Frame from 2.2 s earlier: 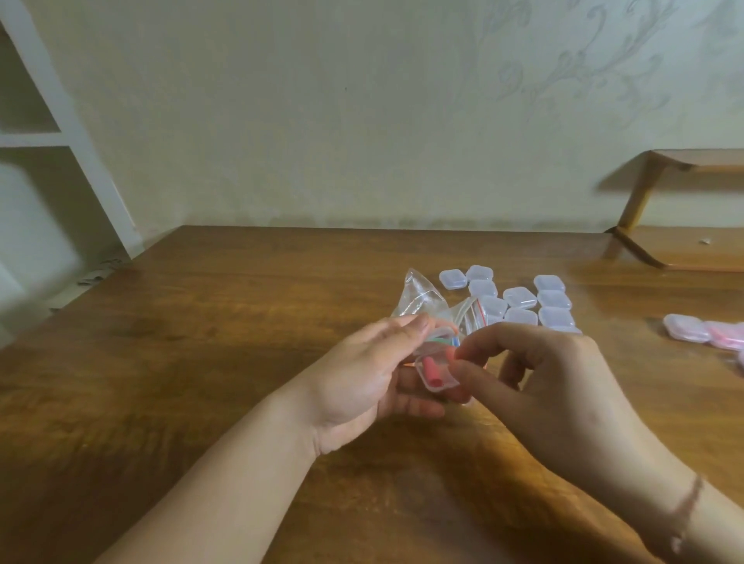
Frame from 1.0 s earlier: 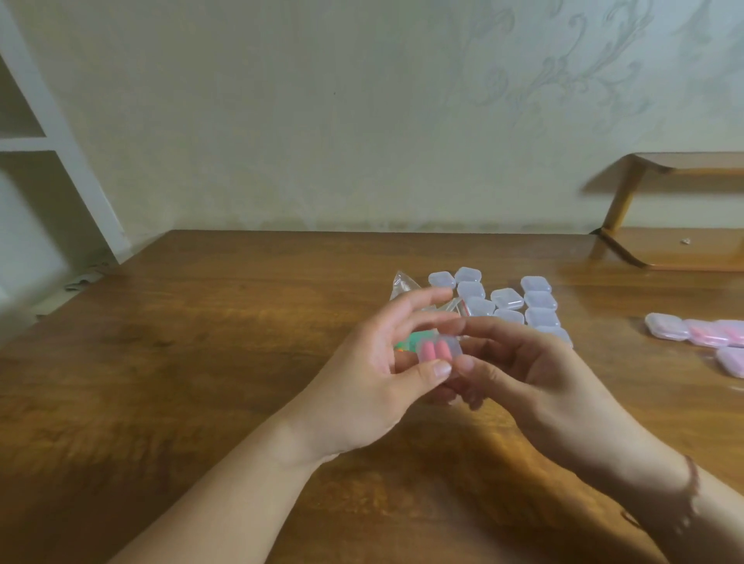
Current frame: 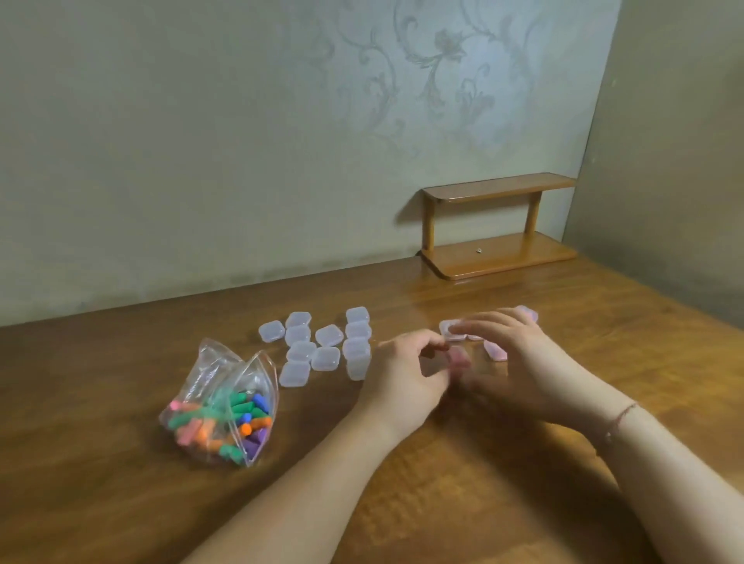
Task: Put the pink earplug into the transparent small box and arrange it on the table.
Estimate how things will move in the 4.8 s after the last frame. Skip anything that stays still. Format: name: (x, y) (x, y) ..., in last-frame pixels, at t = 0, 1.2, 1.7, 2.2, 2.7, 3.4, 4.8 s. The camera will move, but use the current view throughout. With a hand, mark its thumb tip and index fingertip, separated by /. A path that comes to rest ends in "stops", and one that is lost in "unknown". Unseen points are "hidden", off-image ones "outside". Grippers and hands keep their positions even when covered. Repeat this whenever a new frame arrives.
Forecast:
small transparent box: (294, 373) (294, 373) (255, 390) (206, 410) (210, 413) (148, 386) (154, 412)
clear zip bag of colorful earplugs: (221, 409) (221, 409) (221, 409) (221, 409) (221, 409) (221, 409) (195, 419)
left hand: (468, 358)/(454, 344) (202, 416)/(211, 427) (132, 389)/(150, 403) (141, 429)/(175, 389) (148, 450)/(181, 373) (112, 380)/(145, 366) (126, 380)/(165, 387)
right hand: (456, 371)/(446, 330) (301, 383)/(298, 354) (287, 365)/(287, 354) (188, 429)/(196, 420) (194, 430)/(210, 426) (236, 384)/(241, 385) (153, 455)/(183, 432)

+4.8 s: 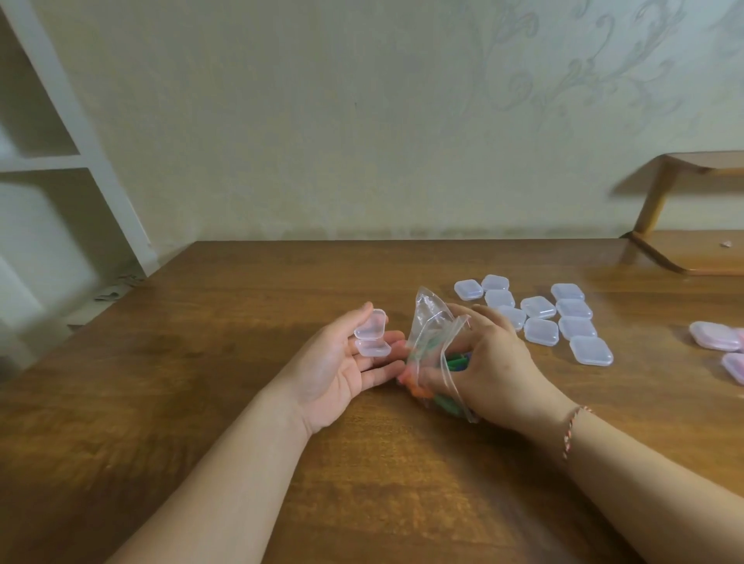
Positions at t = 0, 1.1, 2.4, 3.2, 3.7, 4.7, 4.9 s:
small transparent box: (372, 341) (419, 356) (364, 347) (380, 353) stops
pink foam earplug: hidden (426, 358) (358, 356) (372, 363) stops
clear zip bag of colorful earplugs: (438, 358) (457, 361) (441, 356) (448, 354) (449, 358) (463, 354) (464, 353)
left hand: (376, 305)/(392, 321) (403, 321)/(439, 328) (366, 309)/(385, 329) (376, 307)/(401, 333) (384, 311)/(409, 338) (382, 308)/(401, 340) (380, 302)/(399, 339)
right hand: (404, 380)/(418, 367) (432, 346)/(418, 347) (430, 351)/(472, 384) (425, 352)/(431, 366) (426, 361)/(428, 372) (446, 352)/(445, 355) (448, 349)/(448, 358)

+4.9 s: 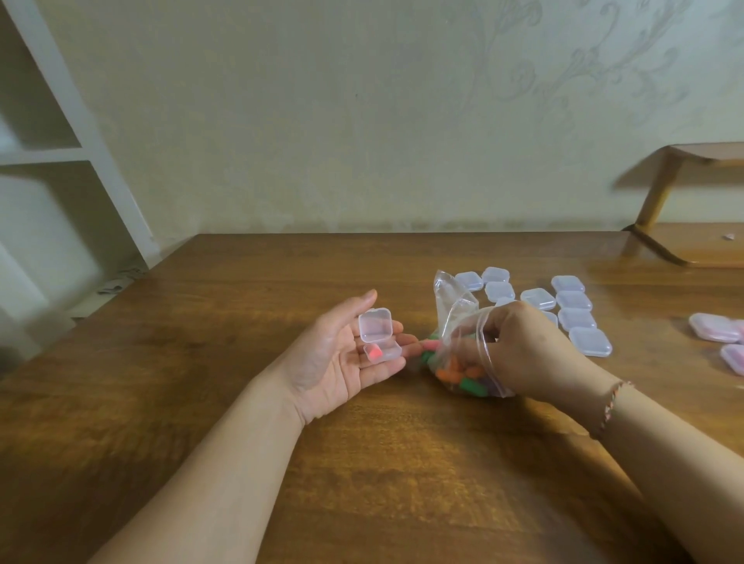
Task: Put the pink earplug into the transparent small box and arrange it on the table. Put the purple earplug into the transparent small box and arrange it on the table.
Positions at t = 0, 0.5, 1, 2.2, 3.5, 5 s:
small transparent box: (379, 344) (354, 326) (398, 331) (412, 346) (732, 365) outside
pink foam earplug: (373, 351) (366, 331) (408, 337) (404, 356) (724, 367) hidden
pink foam earplug: (431, 344) (486, 329) (439, 314) (421, 353) outside hidden
clear zip bag of colorful earplugs: (463, 343) (448, 332) stops
left hand: (379, 292)/(399, 329) (352, 287)/(369, 309) (385, 292)/(417, 302) (399, 305)/(438, 313) outside/(733, 349) (554, 422)/(507, 432)
right hand: (447, 339)/(447, 348) (485, 326)/(488, 330) (446, 319)/(449, 331) (464, 335)/(439, 327) outside/(741, 361) (569, 345)/(619, 337)

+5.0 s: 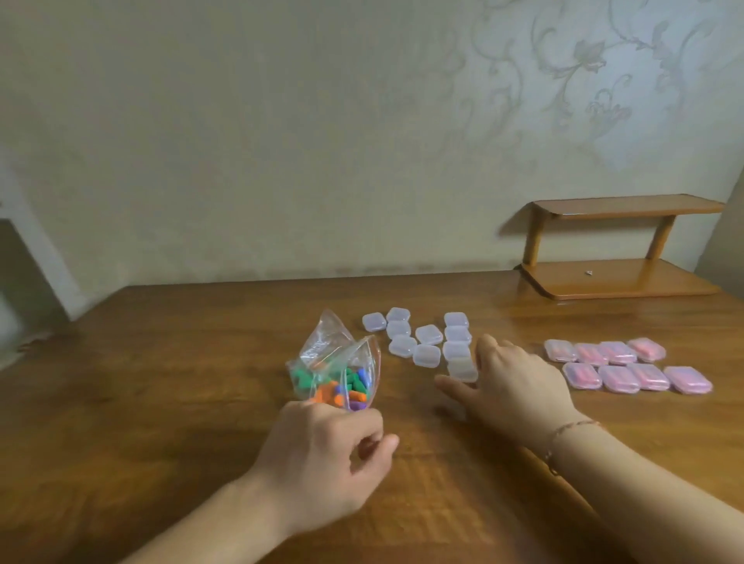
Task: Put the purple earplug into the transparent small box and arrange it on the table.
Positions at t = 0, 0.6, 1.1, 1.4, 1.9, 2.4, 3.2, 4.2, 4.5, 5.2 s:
small transparent box: (462, 370) (358, 387) (357, 381) (378, 400) (274, 343) (293, 355) (321, 374) (288, 360) (296, 366) (328, 389)
purple foam earplug: hidden hidden hidden hidden hidden hidden (308, 379) (279, 369) (284, 375) (315, 398)
purple foam earplug: hidden hidden hidden hidden hidden hidden hidden (340, 411) (347, 375) (326, 390)
left hand: (400, 442)/(362, 455) (338, 361)/(371, 374) (332, 373)/(366, 362) (359, 399)/(388, 385) (262, 330)/(294, 331) (275, 336)/(310, 345) (305, 351)/(340, 364) (275, 339)/(311, 347) (276, 338)/(322, 350) (309, 357)/(352, 376)
right hand: (433, 375)/(475, 364) (355, 399)/(356, 373) (361, 390)/(371, 388) (369, 369)/(379, 375) (354, 391)/(347, 397) (354, 402)/(354, 403) (315, 386)/(318, 391) (331, 403)/(338, 397) (356, 389)/(360, 398) (336, 409)/(343, 412)

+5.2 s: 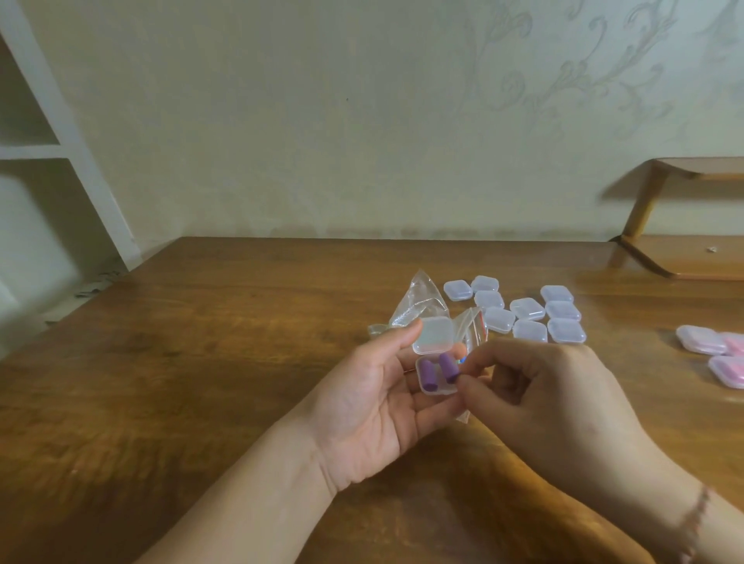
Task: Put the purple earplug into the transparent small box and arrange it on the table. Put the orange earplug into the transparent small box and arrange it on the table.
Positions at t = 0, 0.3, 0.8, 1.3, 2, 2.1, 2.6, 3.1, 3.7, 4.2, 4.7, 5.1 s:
small transparent box: (437, 365) (435, 367) (456, 380) (682, 380) outside stops
small transparent box: (529, 331) (529, 331) (529, 331) (529, 331) (529, 331) (529, 331) (529, 331) (529, 331) (468, 366) (473, 352) stops
purple foam earplug: (428, 374) (427, 377) (452, 380) (693, 382) hidden hidden hidden hidden hidden hidden hidden hidden
purple foam earplug: (449, 367) (445, 374) (469, 382) (720, 387) hidden hidden hidden hidden hidden hidden hidden hidden
left hand: (425, 326)/(468, 352) (425, 321)/(469, 353) (469, 396)/(500, 359) (743, 409)/(720, 357) outside outside (573, 402)/(574, 400) (440, 334)/(457, 334) (468, 320)/(516, 335) (491, 340)/(489, 316) (498, 364)/(478, 326) (502, 367)/(486, 323)
right hand: (464, 392)/(470, 396) (462, 393)/(474, 395) (475, 413)/(468, 366) (734, 418)/(722, 377) outside outside (585, 395)/(571, 375) (518, 343)/(527, 309) (498, 382)/(499, 359) (501, 368)/(509, 367) (499, 366)/(499, 373) (510, 360)/(511, 363)

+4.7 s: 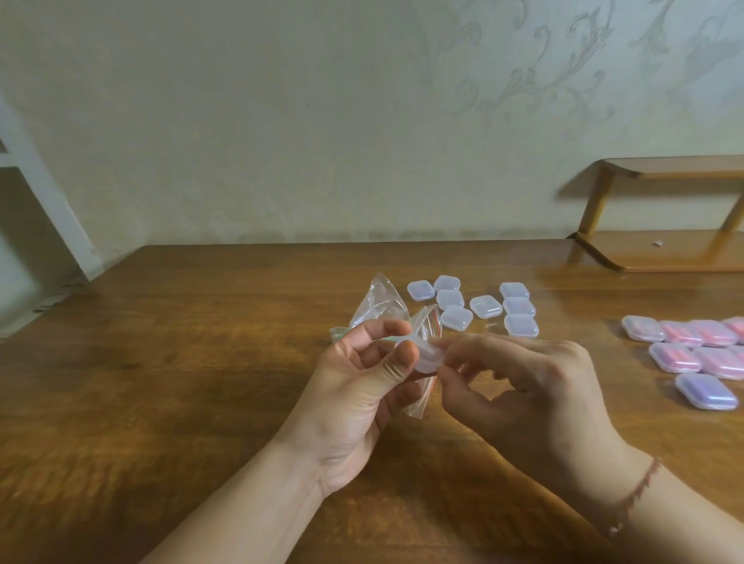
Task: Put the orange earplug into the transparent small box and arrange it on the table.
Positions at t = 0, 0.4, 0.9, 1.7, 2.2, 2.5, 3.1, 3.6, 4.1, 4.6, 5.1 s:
small transparent box: (425, 355) (425, 355) (347, 316) (354, 329) (392, 360) (388, 360) (386, 357) (371, 347) (376, 354) (385, 357) (392, 363)
orange foam earplug: hidden hidden hidden (439, 335) (402, 344) (378, 350) (380, 366) (366, 359) (373, 365) (379, 370) (383, 373)
left hand: (430, 360)/(422, 324) (433, 363)/(430, 321) (352, 298)/(371, 291) (343, 296)/(360, 302) (391, 329)/(420, 332) (384, 315)/(416, 339) (375, 307)/(411, 329) (356, 300)/(384, 326) (365, 306)/(391, 332) (373, 308)/(406, 339) (383, 320)/(407, 343)
right hand: (441, 362)/(443, 369) (449, 355)/(451, 358) (448, 350)/(444, 344) (434, 351)/(436, 340) (402, 351)/(393, 346) (382, 368)/(371, 364) (400, 372)/(383, 346) (402, 373)/(405, 371) (397, 380)/(402, 385) (406, 366)/(406, 373) (409, 373)/(405, 361)

